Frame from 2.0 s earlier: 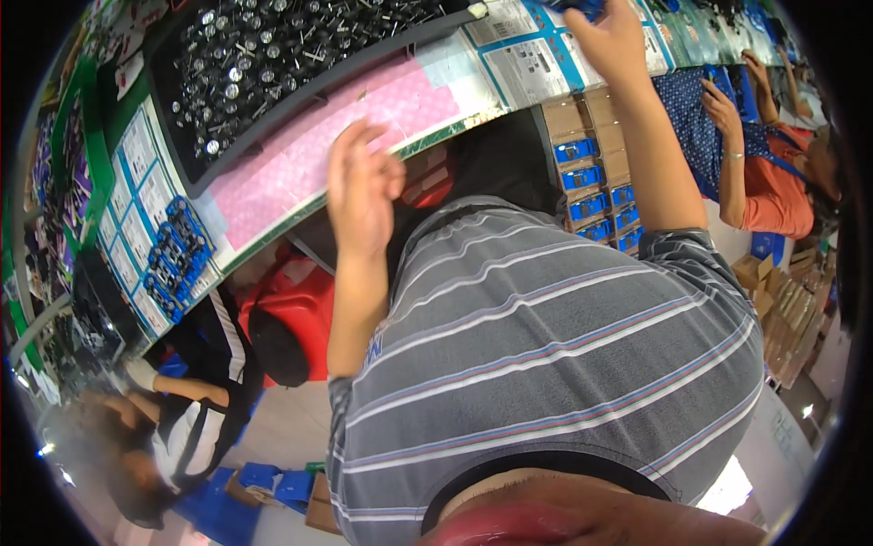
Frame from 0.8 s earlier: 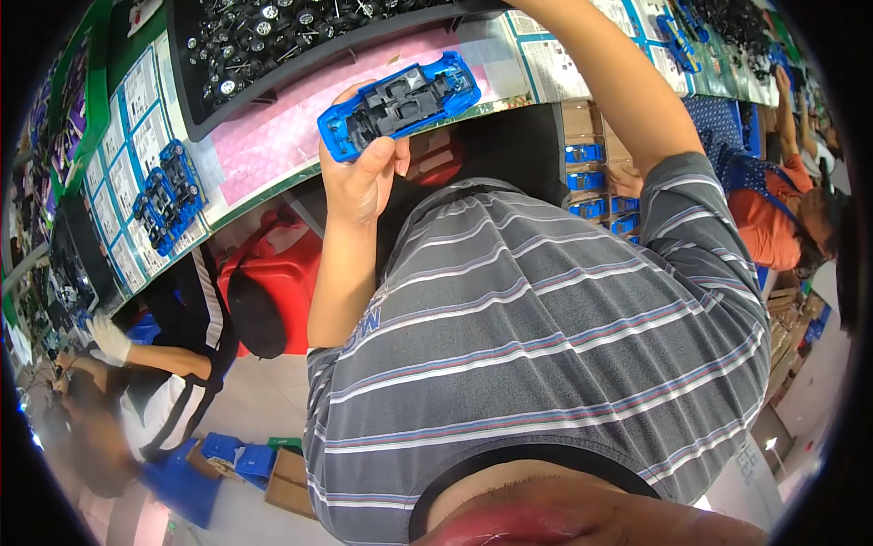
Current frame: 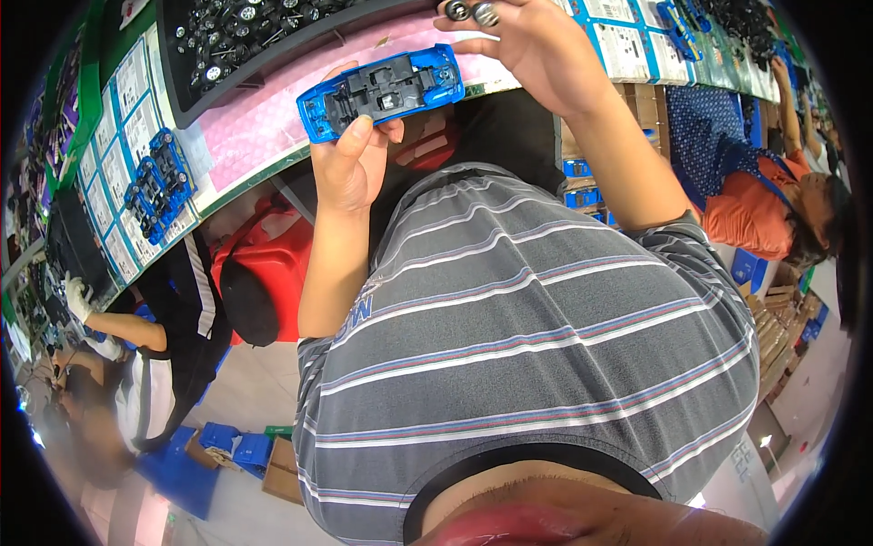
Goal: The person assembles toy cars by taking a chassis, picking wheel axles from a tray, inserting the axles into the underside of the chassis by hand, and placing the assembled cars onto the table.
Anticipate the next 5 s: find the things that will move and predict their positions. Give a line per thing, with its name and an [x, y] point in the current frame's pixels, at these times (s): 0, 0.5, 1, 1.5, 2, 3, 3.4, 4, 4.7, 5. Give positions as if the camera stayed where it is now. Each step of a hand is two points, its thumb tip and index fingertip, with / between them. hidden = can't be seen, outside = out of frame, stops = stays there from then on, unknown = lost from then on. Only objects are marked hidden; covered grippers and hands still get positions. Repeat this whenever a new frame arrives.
blue toy car chassis: [381, 93] [400, 98] [391, 103] [399, 112] [422, 145] [458, 186] [459, 187] [457, 189] [450, 191] [446, 167]
left hand: [366, 117]/[354, 65] [403, 119]/[376, 66] [394, 121]/[370, 72] [395, 129]/[382, 81] [437, 155]/[422, 129] [470, 197]/[457, 175] [475, 204]/[459, 162] [458, 219]/[453, 164] [470, 213]/[451, 162] [441, 174]/[433, 136]
right hand: [490, 21]/outside [441, 93]/[426, 71] [439, 95]/[422, 67] [450, 126]/[425, 79] [419, 130]/[425, 122] [465, 175]/[468, 167] [458, 176]/[451, 161] [452, 176]/[458, 162] [444, 179]/[435, 165] [464, 108]/[458, 101]

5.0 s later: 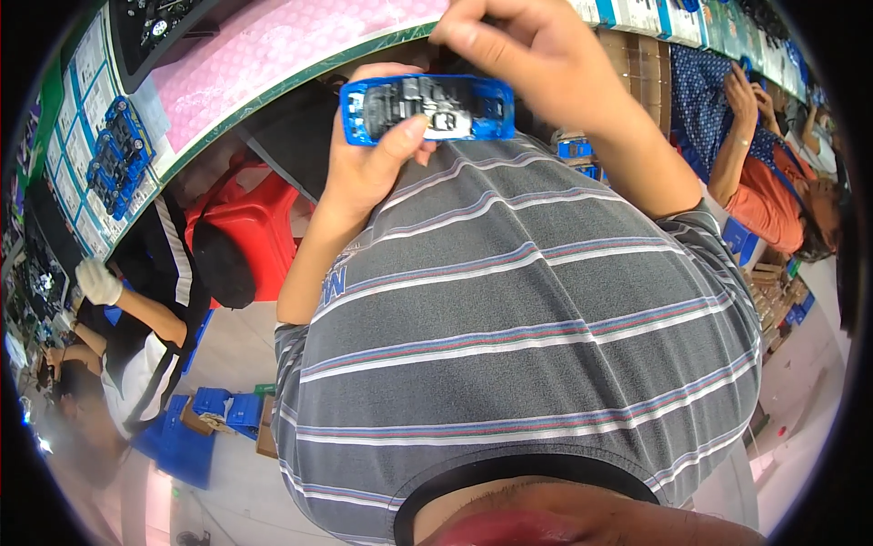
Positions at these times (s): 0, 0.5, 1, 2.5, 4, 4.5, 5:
blue toy car chassis: [427, 109] [354, 67] [340, 76] [327, 53] [116, 231] [108, 217] hidden
axle with black wheels: hidden [481, 10] [461, 19] [378, 34] hidden hidden hidden
left hand: [420, 118]/[412, 73] [342, 80]/[328, 38] [338, 74]/[343, 43] [327, 59]/[336, 37] [123, 234]/[108, 233] [107, 203]/[111, 210] [108, 233]/[114, 241]
right hand: [449, 37]/[442, 30] [465, 40]/outside [434, 63]/outside outside outside outside outside

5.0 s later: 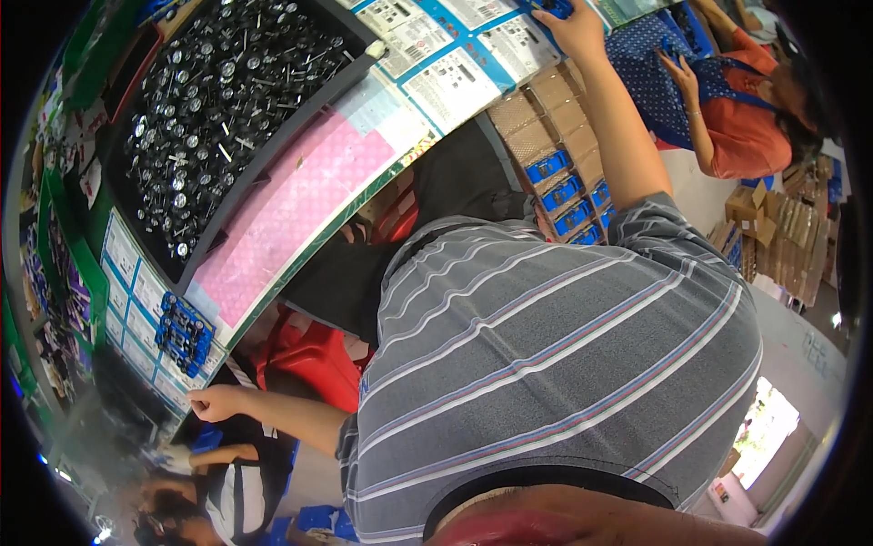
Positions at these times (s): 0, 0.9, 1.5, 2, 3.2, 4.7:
blue toy car chassis: [551, 7] [289, 265] [292, 255] [303, 243] [311, 242] [312, 257]
axle with black wheels: hidden hidden hidden [322, 226] [336, 215] [341, 226]
axle with black wheels: hidden hidden hidden hidden [316, 165] [284, 267]
left hand: [191, 391]/[197, 396] [324, 267]/[268, 231] [325, 258]/[280, 227] [328, 248]/[295, 210] [346, 239]/[312, 210] [342, 252]/[306, 212]
right hand: [539, 2]/outside [293, 77]/[289, 48] [298, 63]/[292, 49] [341, 230]/[299, 195] [297, 198]/[294, 169] [368, 241]/[324, 217]

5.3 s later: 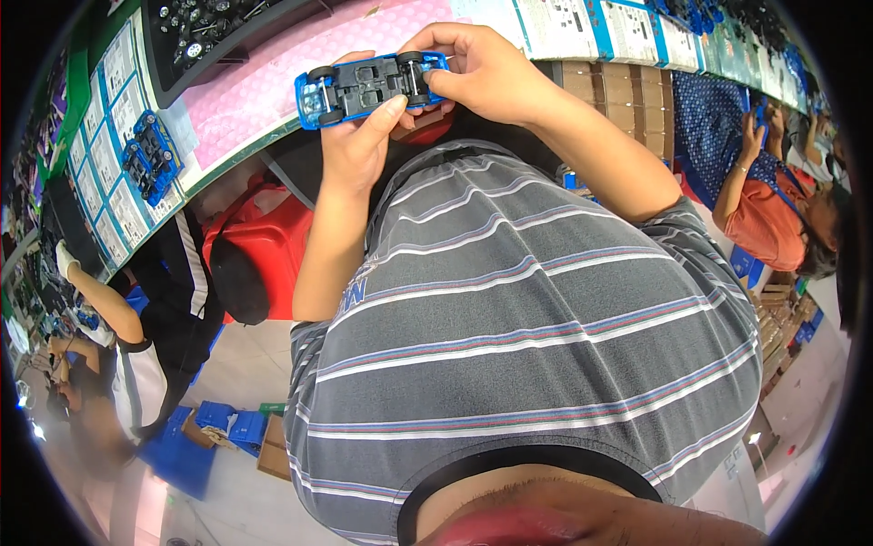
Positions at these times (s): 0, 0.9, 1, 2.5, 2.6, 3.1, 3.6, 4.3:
blue toy car chassis: [372, 89] [127, 234] [128, 233] [132, 200] stops
blue toy car chassis: hidden [673, 6] [673, 6] hidden hidden [684, 22] [401, 52] [365, 89]
axle with black wheels: [413, 79] [147, 233] [147, 232] hidden hidden hidden hidden hidden
axle with black wheels: [326, 96] [112, 234] [114, 232] hidden hidden hidden hidden hidden
left hand: [399, 102]/[383, 62] [129, 237]/[127, 234] [127, 238]/[125, 234] [142, 202]/[131, 211] [162, 193]/[156, 196] [338, 72]/[336, 67] [399, 64]/[408, 21] [379, 98]/[371, 41]
right hand: [435, 84]/[406, 66] [475, 3]/outside [476, 3]/outside [510, 9]/outside [585, 1]/outside [680, 31]/[685, 17] outside outside

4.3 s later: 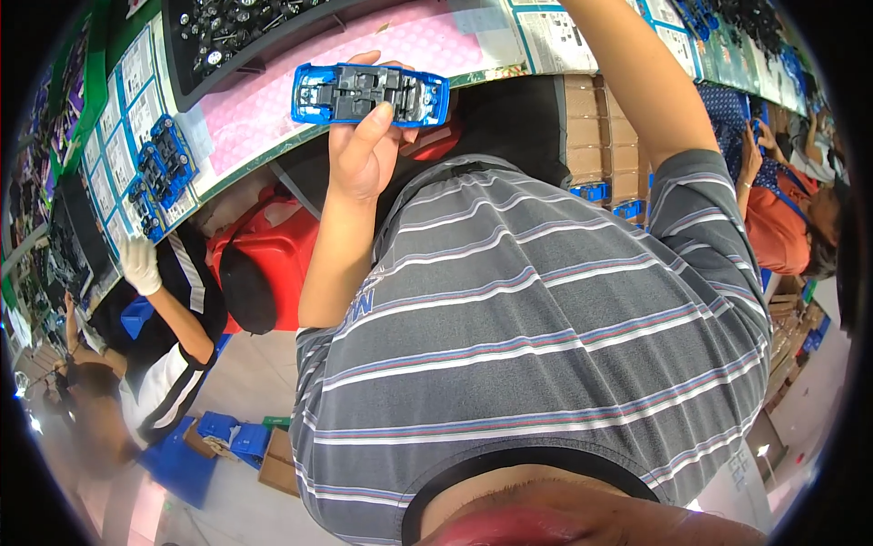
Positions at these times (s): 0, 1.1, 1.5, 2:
blue toy car chassis: [370, 97] [391, 96] [382, 120] [382, 109]
axle with black wheels: hidden [459, 61] [433, 86] [437, 79]
left hand: [383, 107]/[377, 54] [410, 105]/[395, 56] [406, 119]/[393, 82] [402, 109]/[398, 79]
right hand: outside [456, 107]/[447, 79] [438, 122]/[429, 105] [452, 96]/[429, 90]

